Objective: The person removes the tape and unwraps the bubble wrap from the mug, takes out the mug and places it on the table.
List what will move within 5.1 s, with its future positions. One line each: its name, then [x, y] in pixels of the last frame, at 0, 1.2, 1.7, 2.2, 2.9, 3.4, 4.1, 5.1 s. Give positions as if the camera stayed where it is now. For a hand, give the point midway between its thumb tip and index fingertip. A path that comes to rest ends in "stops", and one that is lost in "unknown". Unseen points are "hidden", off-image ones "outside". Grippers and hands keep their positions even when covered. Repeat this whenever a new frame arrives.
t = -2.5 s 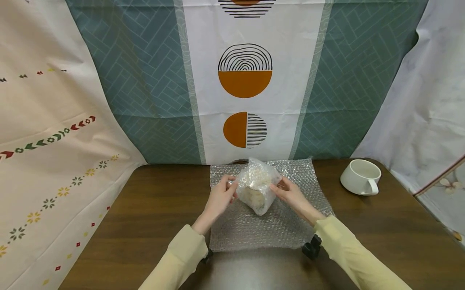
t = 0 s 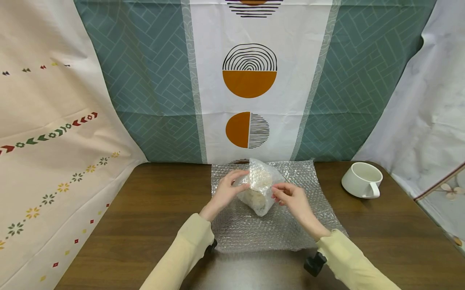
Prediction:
right hand: [269, 190] [260, 186] [254, 186] [252, 185] [256, 186] [252, 192] [252, 193] [250, 188]

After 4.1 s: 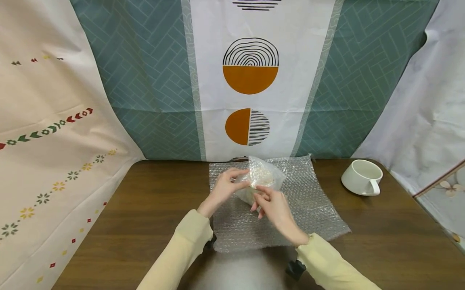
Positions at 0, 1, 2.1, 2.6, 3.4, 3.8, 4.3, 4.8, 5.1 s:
right hand: [253, 191] [251, 186] [251, 188] [250, 187] [249, 190] [248, 188] [253, 188] [255, 186] [258, 181]

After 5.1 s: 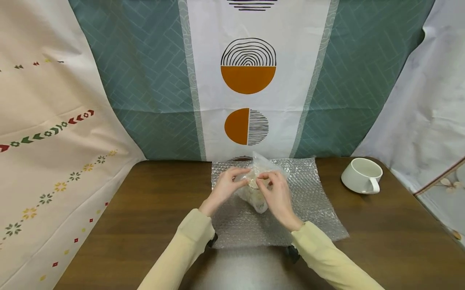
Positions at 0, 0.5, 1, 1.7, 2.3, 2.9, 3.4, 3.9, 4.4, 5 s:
right hand: [257, 180] [263, 175] [268, 173] [273, 173] [269, 178] [269, 177] [269, 178] stops

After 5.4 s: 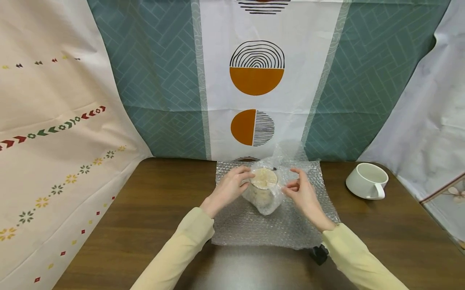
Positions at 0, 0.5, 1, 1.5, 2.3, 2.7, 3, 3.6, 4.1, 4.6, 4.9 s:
clear bubble wrap sheet: [271, 184] [275, 185] [278, 188] [280, 191] [280, 192] [280, 191] [279, 191] stops
right hand: [286, 178] [295, 191] [310, 205] [321, 215] [314, 202] [296, 186] [282, 182] [267, 180] stops

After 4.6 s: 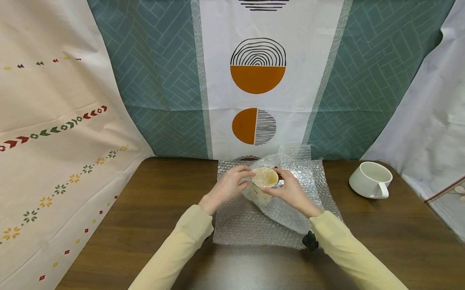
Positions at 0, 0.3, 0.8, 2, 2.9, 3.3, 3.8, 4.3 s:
left hand: [250, 178] [249, 176] [237, 165] [218, 168] [224, 154] [242, 159] [253, 169] [256, 174]

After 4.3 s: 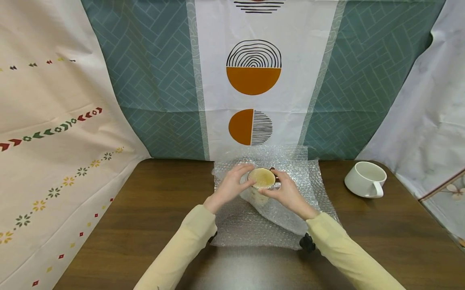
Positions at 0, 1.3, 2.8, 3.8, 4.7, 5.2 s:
clear bubble wrap sheet: [270, 192] hidden [271, 191] [268, 196] [265, 199] [264, 200]
right hand: [263, 181] [273, 172] stops

